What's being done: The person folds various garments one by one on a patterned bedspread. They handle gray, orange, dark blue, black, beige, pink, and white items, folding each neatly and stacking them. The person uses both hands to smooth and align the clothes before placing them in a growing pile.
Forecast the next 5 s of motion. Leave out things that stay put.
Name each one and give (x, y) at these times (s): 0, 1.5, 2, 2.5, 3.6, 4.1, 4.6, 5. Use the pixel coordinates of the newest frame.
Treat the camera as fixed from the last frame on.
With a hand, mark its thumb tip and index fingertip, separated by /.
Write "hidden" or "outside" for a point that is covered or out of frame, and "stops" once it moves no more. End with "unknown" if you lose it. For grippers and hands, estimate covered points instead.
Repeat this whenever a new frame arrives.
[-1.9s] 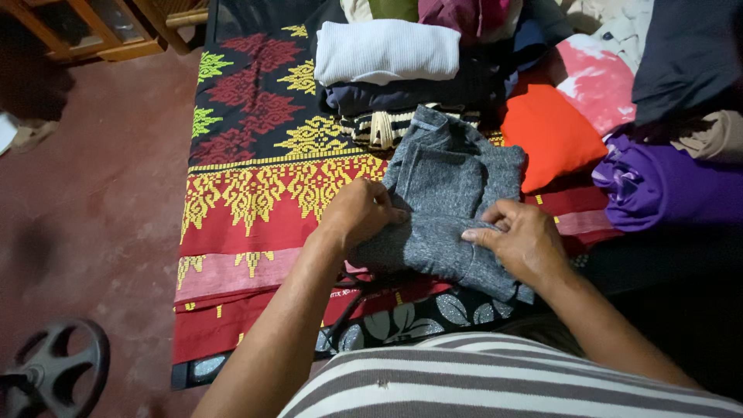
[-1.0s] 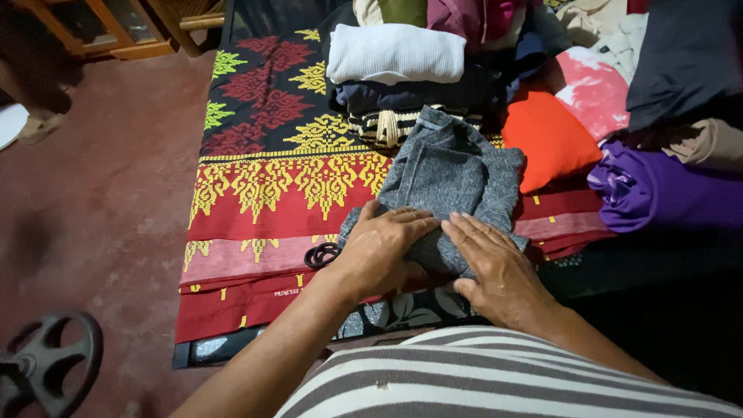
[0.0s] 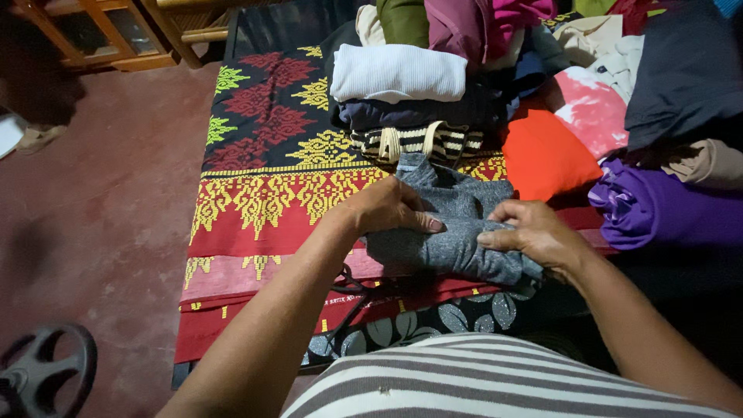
heather gray shirt: (453, 230) (453, 263) (464, 233) (464, 219) (435, 87) (411, 26) (395, 17) (396, 22)
left hand: (437, 231)/(422, 218) (435, 238)/(448, 224) (464, 215)/(459, 189) (464, 203)/(458, 185) (383, 77)/(375, 54) (370, 15)/outside (437, 41)/(416, 6) (425, 37)/(400, 4)
right hand: (482, 242)/(484, 233) (497, 253)/(477, 222) (480, 228)/(475, 195) (479, 222)/(477, 190) (505, 107)/(510, 73) (443, 31)/(451, 11) (442, 43)/(456, 28) (516, 89)/(525, 63)

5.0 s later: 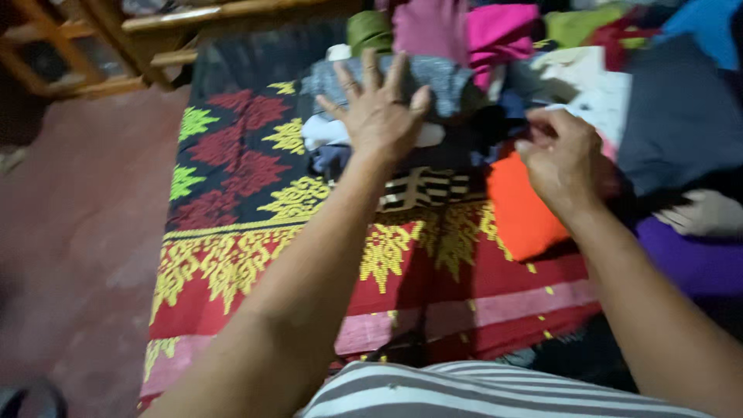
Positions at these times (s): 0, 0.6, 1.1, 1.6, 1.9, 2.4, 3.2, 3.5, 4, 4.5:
orange shorts: (522, 209) (524, 210) (516, 221) (479, 246) (498, 261) (491, 252) (484, 266) (483, 274) (477, 289) (481, 288)
left hand: (426, 92)/(399, 52) (494, 257)/(483, 223) (472, 238)/(491, 252) (447, 236)/(488, 245) (448, 239)/(493, 242) (426, 205)/(481, 214) (461, 357)/(479, 310) (470, 388)/(480, 359) (484, 406)/(481, 365) (472, 400)/(499, 364)
right hand: (521, 146)/(531, 119) (525, 207)/(564, 202) (524, 237)/(537, 219) (499, 272)/(512, 249) (504, 282)/(508, 253) (495, 324)/(469, 296) (494, 372)/(494, 312) (512, 393)/(515, 362) (497, 396)/(504, 313) (515, 358)/(508, 319)

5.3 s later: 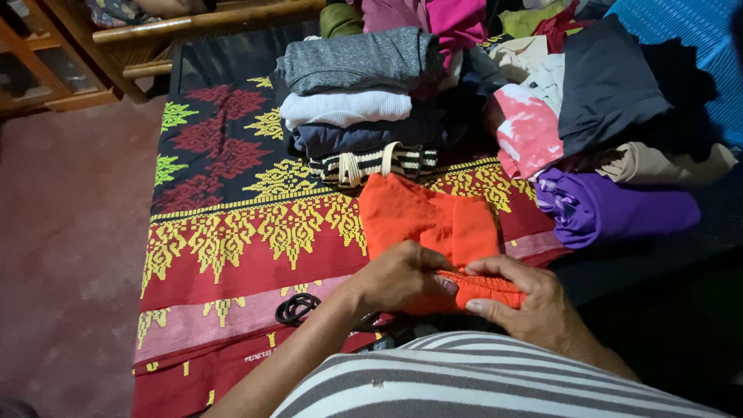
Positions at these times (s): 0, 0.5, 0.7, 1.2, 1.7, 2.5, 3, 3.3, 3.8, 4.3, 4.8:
orange shorts: (439, 242) (429, 236) (427, 234) (417, 227) (429, 231) (428, 236) (380, 211) (308, 172) (259, 131) (262, 128) (267, 129)
left hand: (450, 288)/(453, 281) (428, 241)/(428, 251) (412, 231)/(403, 236) (442, 288)/(456, 234) (437, 269)/(452, 240) (415, 263)/(410, 263) (387, 234)/(386, 213) (307, 187)/(312, 183) (253, 144)/(252, 136) (249, 132)/(245, 139) (255, 130)/(239, 125)
right hand: (470, 309)/(472, 268) (460, 249)/(469, 240) (457, 233)/(466, 230) (453, 222)/(465, 219) (473, 288)/(459, 222) (449, 218)/(461, 211) (411, 240)/(401, 218) (390, 251)/(386, 240) (386, 257)/(383, 252) (389, 247)/(387, 242) (393, 247)/(389, 245)

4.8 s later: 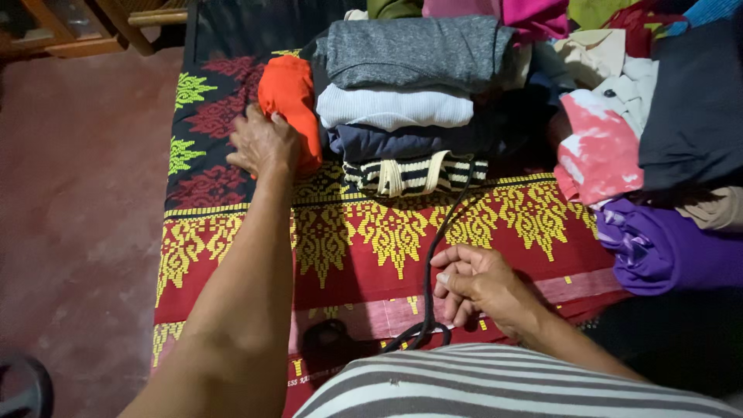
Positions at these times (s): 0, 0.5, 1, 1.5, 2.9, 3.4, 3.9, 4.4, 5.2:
orange shorts: (290, 113) (275, 124) stops
dark blue-gray shorts: (693, 107) (693, 107) (699, 96) (692, 118) (489, 240) (487, 247) (475, 234) (476, 231) (455, 234)
left hand: (278, 115)/(258, 107) (392, 141)/(396, 100) (483, 250)/(495, 236) (491, 244)/(493, 233) (469, 208)/(476, 199) (472, 207)/(488, 216) (449, 208)/(473, 210) (471, 219)/(476, 207) (405, 202)/(405, 191)
right hand: (441, 277)/(433, 270) (561, 212)/(561, 199) (712, 144)/outside (653, 175)/(681, 174) (498, 242)/(492, 213) (488, 239)/(483, 200) (500, 214)/(499, 198) (478, 255)/(483, 216) (513, 255)/(544, 216)

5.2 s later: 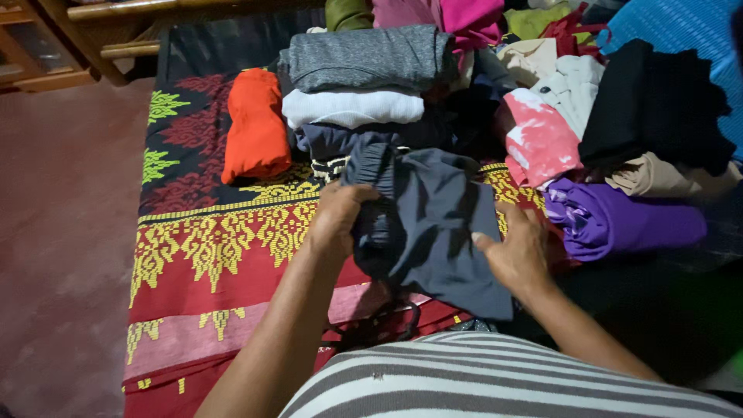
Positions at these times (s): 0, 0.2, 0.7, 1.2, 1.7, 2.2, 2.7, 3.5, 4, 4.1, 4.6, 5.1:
dark blue-gray shorts: (427, 226) (423, 227) (439, 239) (439, 250) (445, 255) (450, 258) (446, 257) (454, 254) (459, 259) (459, 259) (460, 257) (470, 250)
left hand: (377, 192)/(377, 185) (376, 196)/(354, 177) (399, 212)/(372, 179) (396, 237)/(361, 189) (369, 252)/(362, 206) (369, 252)/(367, 205) (383, 258)/(346, 216) (428, 248)/(403, 212) (441, 267)/(429, 235) (436, 257)/(428, 232) (439, 260)/(429, 231) (465, 267)/(449, 232)
right hand: (476, 238)/(499, 202) (463, 237)/(499, 213) (487, 233)/(497, 236) (451, 257)/(457, 215) (431, 260)/(430, 222) (418, 237)/(399, 222) (415, 244)/(400, 231) (425, 223)/(410, 211) (438, 220)/(432, 199) (435, 223)/(430, 205) (441, 221)/(436, 208) (454, 234)/(456, 216)

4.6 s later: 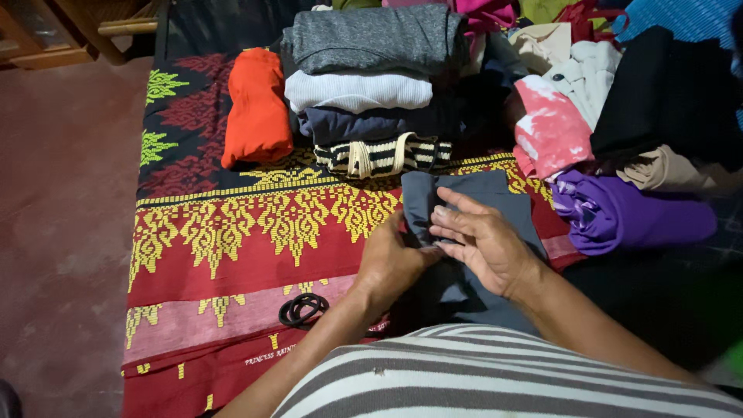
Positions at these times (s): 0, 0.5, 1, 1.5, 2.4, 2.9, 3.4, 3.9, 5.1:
dark blue-gray shorts: (462, 246) (473, 239) (483, 235) (488, 234) (504, 237) (491, 239) (477, 225) (460, 215) (273, 96)
left hand: (441, 249)/(430, 219) (468, 257)/(452, 221) (467, 244)/(463, 228) (464, 248)/(467, 225) (494, 256)/(491, 225) (488, 230)/(482, 205) (470, 228)/(457, 189) (455, 216)/(446, 178) (247, 83)/(249, 56)
right hand: (444, 209)/(438, 196) (457, 223)/(459, 204) (460, 223)/(459, 205) (463, 246)/(462, 210) (506, 234)/(511, 219) (502, 231)/(497, 222) (487, 228)/(495, 208) (473, 223)/(463, 210) (450, 219)/(441, 208)

